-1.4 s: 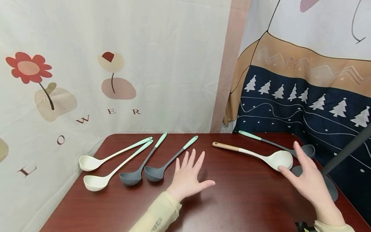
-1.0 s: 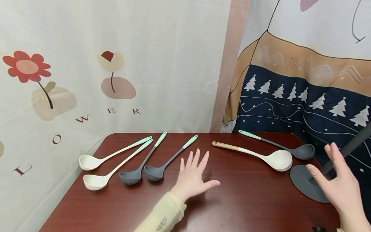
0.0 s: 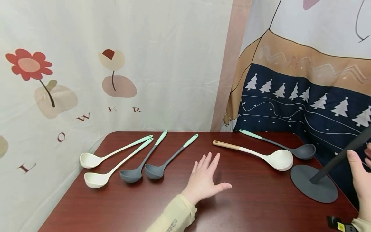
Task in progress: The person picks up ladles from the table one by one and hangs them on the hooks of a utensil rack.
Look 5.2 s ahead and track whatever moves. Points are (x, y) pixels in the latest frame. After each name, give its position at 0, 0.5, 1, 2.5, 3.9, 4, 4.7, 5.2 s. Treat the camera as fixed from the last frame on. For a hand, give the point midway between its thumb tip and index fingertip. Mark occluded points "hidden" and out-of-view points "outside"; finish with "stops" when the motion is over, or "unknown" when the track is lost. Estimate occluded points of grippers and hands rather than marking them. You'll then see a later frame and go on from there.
dark gray utensil rack: (340, 157) (340, 157) (340, 157) (293, 124) (220, 115) (218, 115) (211, 116) (210, 117)
left hand: (220, 169) (225, 170) (229, 171) (235, 160) (214, 138) (212, 137) (208, 136) (206, 137)

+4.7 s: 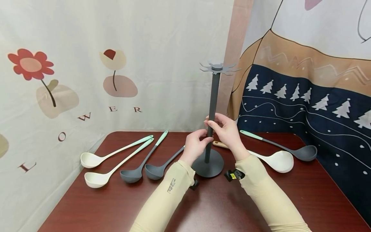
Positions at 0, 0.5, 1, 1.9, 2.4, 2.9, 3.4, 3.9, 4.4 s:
gray ladle with mint handle: (172, 157) (172, 157) (172, 157) (172, 157) (172, 157) (185, 147) (184, 148) (184, 146) (188, 142)
left hand: (208, 137) (206, 137) (203, 139) (185, 139) (181, 149) (178, 152) (174, 150) (176, 150) (180, 147)

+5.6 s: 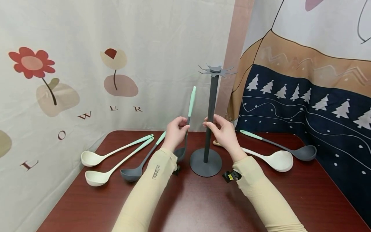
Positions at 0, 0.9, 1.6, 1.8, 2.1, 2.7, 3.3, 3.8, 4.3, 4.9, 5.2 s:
gray ladle with mint handle: (188, 122) (191, 107) (193, 105) (194, 105) (195, 105) (197, 107) (199, 108) stops
left hand: (184, 124) (187, 110) (191, 107) (191, 107) (192, 107) (194, 109) (195, 111) (197, 112) (191, 110) (178, 115) (176, 118)

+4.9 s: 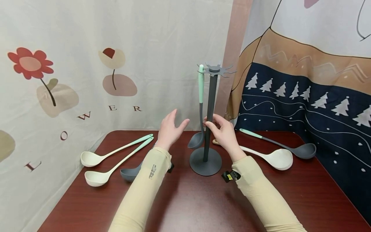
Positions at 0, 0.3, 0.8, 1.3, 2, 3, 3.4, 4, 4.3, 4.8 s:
gray ladle with mint handle: (132, 173) (132, 173) (132, 173) (132, 173) (132, 173) (132, 173) (156, 145) (155, 146) (158, 143) (161, 141)
left hand: (177, 114) (175, 118) (175, 126) (168, 130) (162, 136) (153, 146) (149, 149) (148, 151) (151, 148) (154, 148)

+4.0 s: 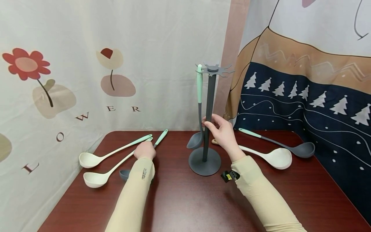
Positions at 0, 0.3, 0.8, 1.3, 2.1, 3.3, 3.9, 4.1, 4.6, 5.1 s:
gray ladle with mint handle: (154, 147) (157, 143) (160, 141) (164, 137) (171, 123) (181, 112) (187, 113) (189, 115) (193, 117) (197, 118)
left hand: (147, 151) (150, 149) (152, 149) (157, 142) (165, 128) (177, 117) (184, 120) (186, 120) (190, 123) (193, 124)

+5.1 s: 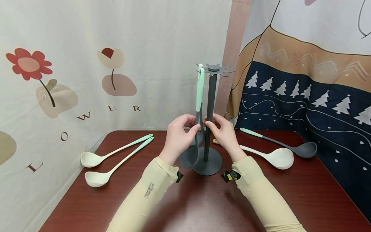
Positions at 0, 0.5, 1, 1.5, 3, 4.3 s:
gray ladle with mint handle: (198, 118) (199, 118) (200, 118) (200, 118) (195, 109) (191, 108)
left hand: (194, 123) (195, 124) (186, 123) (169, 129) (142, 144) (134, 153)

